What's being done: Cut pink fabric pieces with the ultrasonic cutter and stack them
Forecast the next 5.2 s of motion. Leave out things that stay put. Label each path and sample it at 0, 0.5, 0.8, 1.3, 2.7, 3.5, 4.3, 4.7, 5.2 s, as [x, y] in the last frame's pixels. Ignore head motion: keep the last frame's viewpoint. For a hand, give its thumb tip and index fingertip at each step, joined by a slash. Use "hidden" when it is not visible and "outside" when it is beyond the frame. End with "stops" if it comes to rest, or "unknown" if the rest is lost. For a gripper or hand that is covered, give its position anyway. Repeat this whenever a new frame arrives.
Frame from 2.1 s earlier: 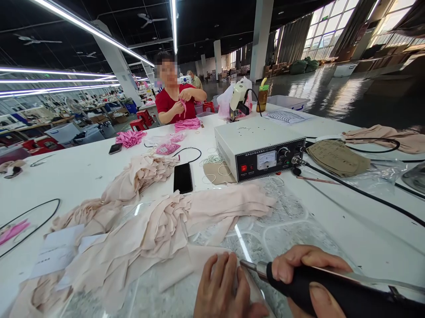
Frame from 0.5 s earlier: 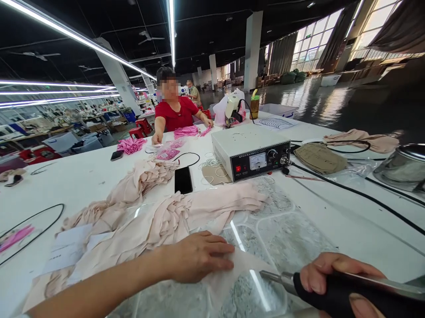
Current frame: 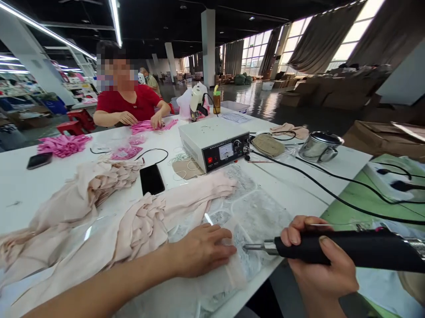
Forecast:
black ultrasonic cutter with metal tip: [342, 248] [376, 294] [372, 299] [363, 288] [357, 296] [361, 300] [364, 305] [363, 309] [363, 311]
left hand: [229, 261]/[235, 254] [232, 242]/[232, 246] [233, 242]/[232, 247] [233, 244]/[231, 250] [240, 269]/[243, 269] [238, 262]/[241, 270] [235, 261]/[235, 267] [239, 264]/[239, 270] [241, 267]/[246, 273]
right hand: [322, 237]/[309, 226] [365, 281]/[346, 265] [361, 284]/[341, 266] [348, 273]/[333, 257] [347, 282]/[326, 262] [351, 284]/[329, 266] [351, 286]/[328, 267] [357, 293]/[331, 271] [363, 298]/[335, 275]

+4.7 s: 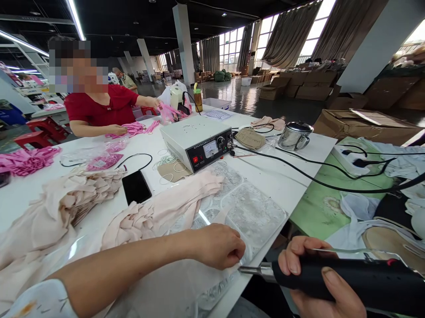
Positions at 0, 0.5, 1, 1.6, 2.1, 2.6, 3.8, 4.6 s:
black ultrasonic cutter with metal tip: [335, 278] [335, 281] [340, 287] [342, 284] [343, 285] [344, 289] [337, 299] [333, 295]
left hand: [232, 259]/[232, 265] [234, 261]/[239, 266] [232, 260]/[237, 265] [233, 262]/[238, 266] [234, 265]/[238, 264] stops
right hand: [330, 266]/[309, 250] [334, 269]/[312, 253] [342, 275]/[322, 261] [340, 276]/[318, 257] [338, 274]/[315, 255] [346, 279]/[325, 260] [334, 285]/[322, 273] [334, 288]/[321, 274]

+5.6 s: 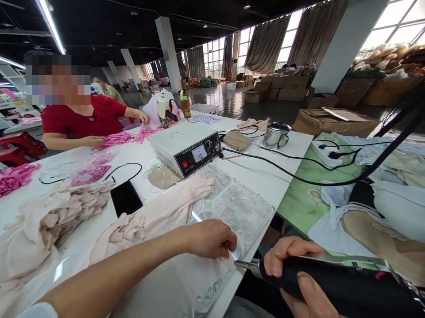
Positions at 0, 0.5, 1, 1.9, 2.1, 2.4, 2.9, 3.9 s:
black ultrasonic cutter with metal tip: [320, 278] [320, 278] [318, 278] [316, 277] [315, 276] [317, 275] [319, 275] [300, 264]
sheer pale pink fabric piece: [199, 270] [200, 268] [200, 269] [200, 275] [201, 277] [201, 280] stops
left hand: [225, 257]/[231, 256] [221, 249]/[226, 256] [224, 249]/[226, 257] [226, 249]/[221, 255] [226, 248]/[221, 255] [224, 248]/[225, 256] [223, 254]/[226, 257] [225, 256]/[228, 256]

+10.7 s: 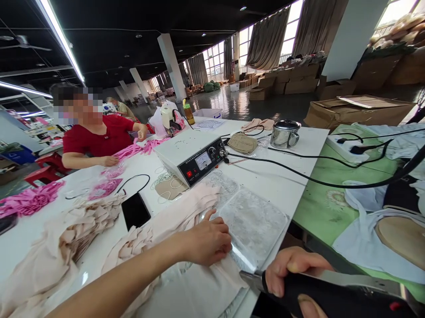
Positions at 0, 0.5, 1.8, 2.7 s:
black ultrasonic cutter with metal tip: [320, 296] [318, 294] [298, 274] [291, 273]
right hand: [291, 284]/[294, 273] [303, 282]/[295, 268] [288, 270]/[285, 259] [277, 265]/[273, 257]

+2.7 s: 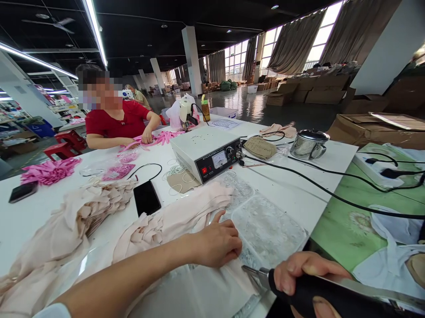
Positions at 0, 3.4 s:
sheer pale pink fabric piece: [215, 284] [228, 300]
left hand: [235, 254]/[233, 259] [224, 312]/outside

